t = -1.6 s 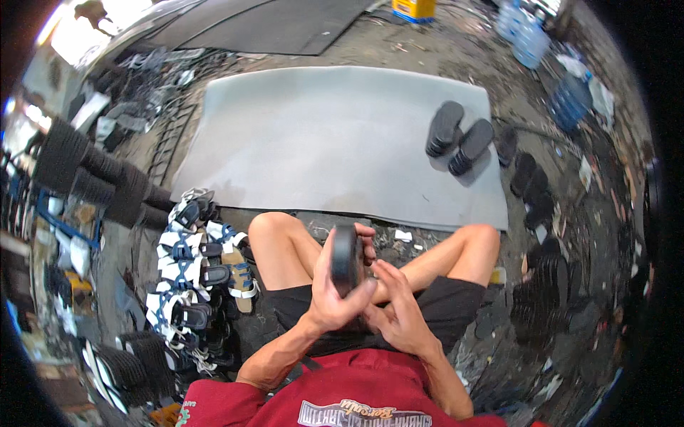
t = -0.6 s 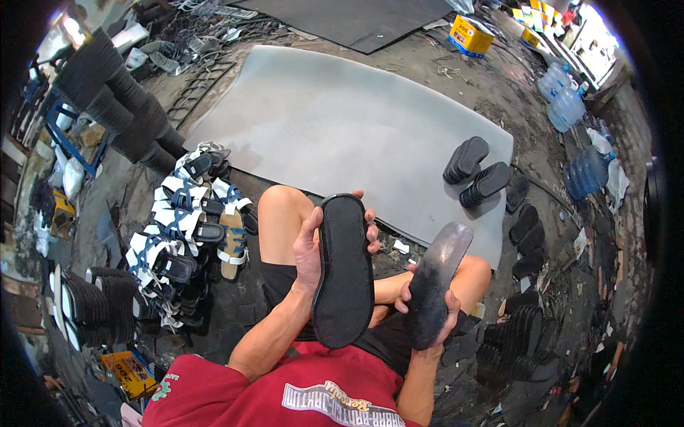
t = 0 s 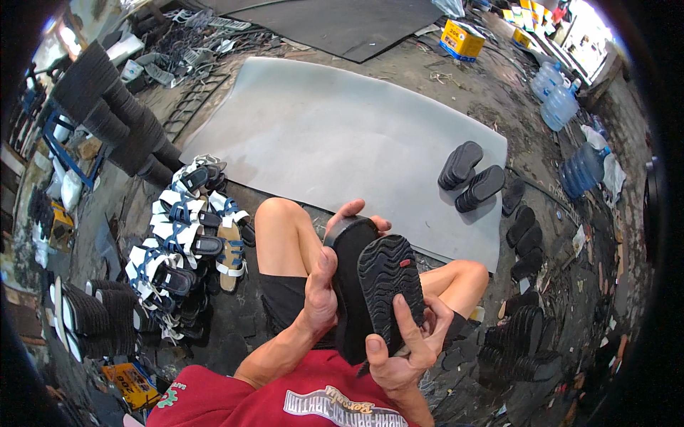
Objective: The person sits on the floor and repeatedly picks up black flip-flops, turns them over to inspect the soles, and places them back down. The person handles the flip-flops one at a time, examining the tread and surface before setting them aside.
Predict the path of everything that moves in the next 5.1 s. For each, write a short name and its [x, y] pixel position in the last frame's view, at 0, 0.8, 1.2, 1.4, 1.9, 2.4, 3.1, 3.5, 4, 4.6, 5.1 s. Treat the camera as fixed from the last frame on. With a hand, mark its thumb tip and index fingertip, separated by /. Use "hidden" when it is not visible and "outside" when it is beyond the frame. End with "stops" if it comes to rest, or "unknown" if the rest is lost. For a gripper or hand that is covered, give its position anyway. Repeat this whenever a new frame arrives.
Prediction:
black foam flip-flop base: [351, 280] [356, 294] [356, 291] [356, 290] [356, 294] [345, 269] [421, 302] [412, 301] [406, 309] [405, 314] [385, 311]
black treaded outsole with red logo: [391, 294] [386, 291] [384, 290] [380, 289] [372, 296] [354, 272] [423, 311] [413, 314] [408, 318] [407, 322] [383, 321]
left hand: [320, 246]/[357, 202] [342, 263]/[383, 214] [345, 262]/[385, 214] [340, 263]/[385, 214] [357, 252]/[388, 228] [331, 268]/[333, 210] [361, 278]/[395, 288] [386, 295]/[412, 328] [371, 294]/[403, 336] [375, 316]/[396, 343] [398, 313]/[410, 278]
right hand: [362, 337]/[393, 299] [358, 332]/[385, 294] [359, 330]/[383, 292] [358, 329]/[381, 291] [355, 322]/[374, 285] [402, 302]/[401, 288] [476, 288]/[473, 279] [457, 284]/[466, 280] [453, 288]/[458, 287] [444, 295]/[452, 290] [418, 299]/[435, 289]

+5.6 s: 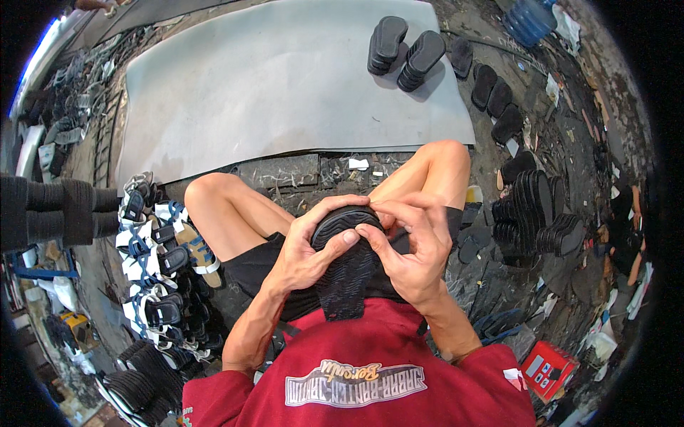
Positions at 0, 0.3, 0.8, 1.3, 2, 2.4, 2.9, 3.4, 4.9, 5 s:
black foam flip-flop base: [343, 256] [344, 260] [344, 239] [344, 218] [337, 190] [297, 167] [400, 178] [599, 234] [574, 237] [574, 237]
black treaded outsole with red logo: [345, 267] [345, 268] [347, 250] [350, 233] [341, 193] [295, 167] [399, 173] hidden hidden hidden
black foam flip-flop base: hidden hidden hidden hidden hidden hidden hidden hidden [484, 98] [391, 113]
black treaded outsole: hidden hidden hidden hidden hidden hidden hidden hidden [483, 96] [392, 111]
left hand: [358, 234]/[362, 201] [343, 219]/[350, 204] [328, 171]/[325, 184] [299, 186]/[317, 201] [273, 184]/[305, 184] [276, 202]/[260, 189] [354, 184]/[374, 186] [375, 208]/[368, 220] [367, 201]/[362, 182] [359, 199]/[364, 165]
right hand: [364, 228]/[380, 203] [373, 210]/[365, 226] [350, 164]/[353, 181] [384, 158]/[368, 183] [358, 195]/[358, 204] [344, 199]/[343, 205] [395, 223]/[403, 174] [583, 227]/[594, 243] [491, 137]/[500, 131] [416, 186]/[415, 154]

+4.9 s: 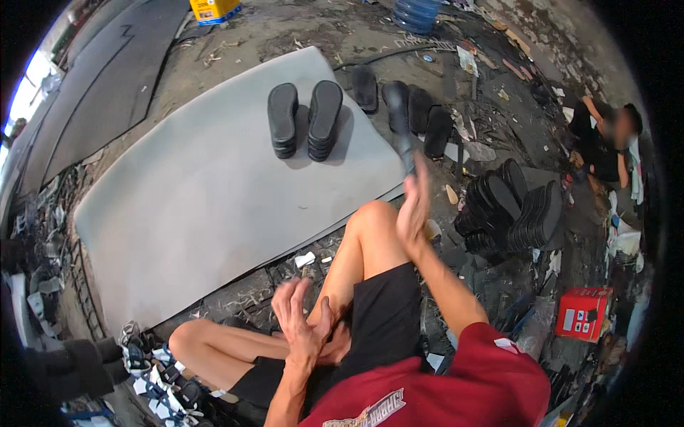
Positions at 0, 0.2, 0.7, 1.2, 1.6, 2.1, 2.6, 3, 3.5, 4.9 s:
black foam flip-flop base: [401, 128] [301, 221] [251, 343] [230, 377] [239, 382] [247, 396] [251, 412] [252, 411] [258, 403] [334, 352]
black treaded outsole: [399, 126] [301, 219] [261, 343] [354, 306] [316, 327] [301, 382] [281, 383] [280, 383] [268, 397] [342, 355]
left hand: [322, 299]/[308, 287] [310, 307]/[294, 290] [271, 351]/[232, 318] [193, 386]/[180, 327] [185, 375]/[179, 325] [182, 391]/[190, 328] [203, 411]/[213, 332] [206, 412]/[214, 330] [211, 408]/[217, 339] [309, 360]/[374, 347]
right hand: [423, 168]/[431, 152] [354, 284]/[343, 249] [295, 374]/[272, 338] [350, 288]/[327, 299] [349, 313]/[296, 333] [330, 417]/[297, 359] [303, 414]/[283, 393] [300, 413]/[280, 390] [300, 414]/[279, 383] [341, 314]/[345, 305]

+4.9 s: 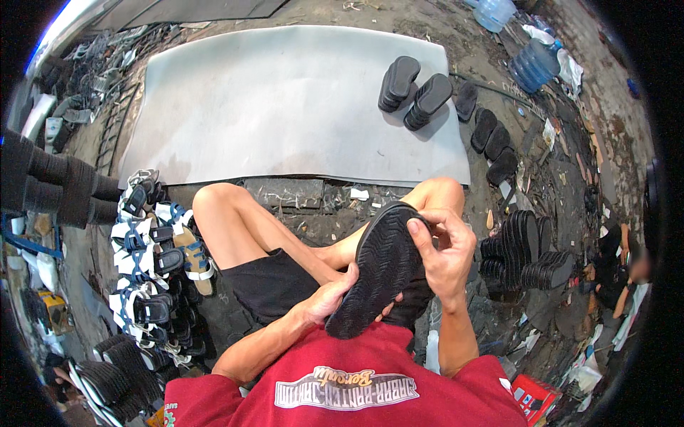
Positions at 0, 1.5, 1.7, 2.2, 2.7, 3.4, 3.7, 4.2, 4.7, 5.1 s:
black foam flip-flop base: [374, 265] hidden hidden [350, 233] [340, 197] [311, 169] [328, 173] [440, 198] [544, 238] [539, 236]
black treaded outsole: [379, 271] hidden hidden [354, 245] [338, 202] [305, 170] [319, 173] [430, 195] hidden hidden
left hand: [346, 263]/[396, 287] [332, 188]/[333, 213] [336, 204]/[330, 229] [303, 211]/[322, 223] [308, 219]/[318, 239] [286, 201]/[296, 198] [304, 200]/[329, 202] [368, 214]/[384, 231] [350, 220]/[351, 229] [354, 218]/[346, 239]
right hand: [410, 222]/[415, 218] [376, 200]/[364, 211] [369, 197]/[359, 218] [375, 208]/[373, 197] [390, 193]/[365, 201] [344, 215]/[343, 223] [338, 229]/[344, 206] [412, 243]/[436, 209] [533, 226]/[543, 235] [484, 174]/[500, 171]

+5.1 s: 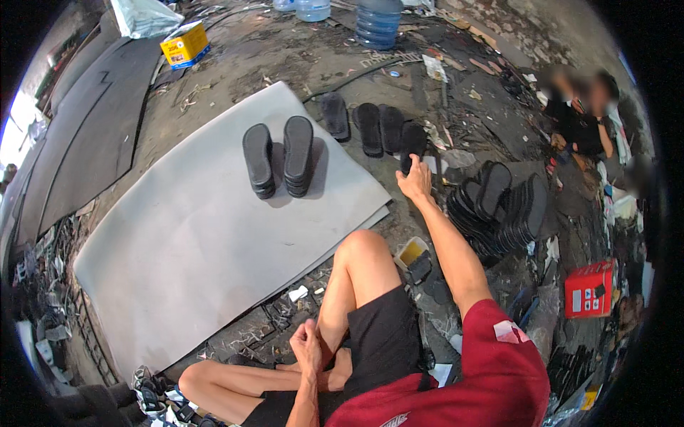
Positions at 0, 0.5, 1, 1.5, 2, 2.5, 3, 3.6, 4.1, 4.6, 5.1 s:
black foam flip-flop base: hidden hidden [381, 138] [273, 373] [258, 413] [256, 423] outside outside outside [267, 416] [340, 380]
black treaded outsole: [413, 147] [418, 146] [379, 137] [283, 366] [337, 318] [310, 373] [289, 410] [287, 413] [278, 426] [270, 415] [350, 379]
left hand: [308, 319]/[315, 337] [331, 319]/[335, 321] [323, 319]/[323, 314] [293, 365]/[255, 360] [212, 416]/[199, 364] [194, 426]/[184, 376] outside/[216, 370] outside/[215, 376] outside/[225, 400] [200, 420]/[195, 395] [307, 394]/[370, 373]
right hand: [398, 173]/[411, 156] [406, 167]/[417, 149] [391, 164]/[392, 152] [333, 386]/[306, 359] [344, 326]/[328, 310] [350, 379]/[297, 367] outside/[295, 416] outside/[288, 421] outside/[282, 420] [314, 405]/[301, 361] [360, 322]/[351, 311]

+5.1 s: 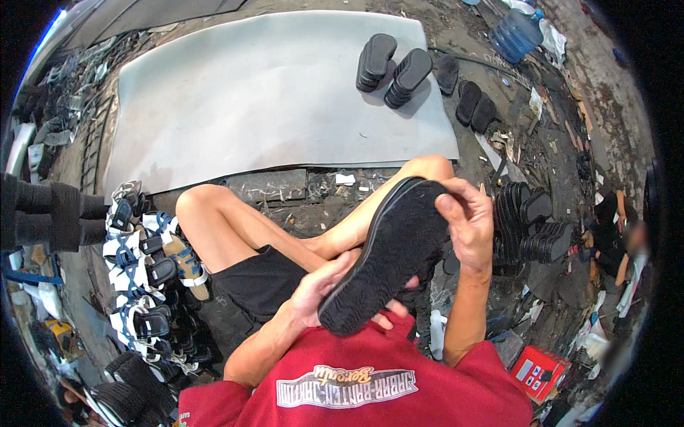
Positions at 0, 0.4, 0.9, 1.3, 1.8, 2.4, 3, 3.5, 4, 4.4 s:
black foam flip-flop base: [382, 252] [385, 256] [357, 264] [356, 270] [356, 239] [328, 226] [306, 215] [316, 195] [335, 170] [352, 175]
black treaded outsole: [388, 258] [392, 261] [362, 273] [361, 278] [356, 254] [325, 238] [300, 225] [311, 199] [333, 172] [346, 174]
left hand: [343, 249]/[403, 266] [361, 256]/[407, 285] [368, 249]/[373, 203] [360, 246]/[367, 211] [318, 207]/[335, 220] [317, 195]/[310, 223] [238, 195]/[281, 190] [289, 198]/[265, 189] [320, 198]/[320, 195] [321, 190]/[353, 193]
right hand: [439, 200]/[433, 187] [424, 205]/[425, 196] [377, 231]/[385, 215] [372, 241]/[386, 225] [380, 204]/[373, 222] [338, 203]/[338, 214] [355, 220]/[346, 212] [366, 218]/[353, 214] [389, 199]/[371, 203] [367, 219]/[370, 180]

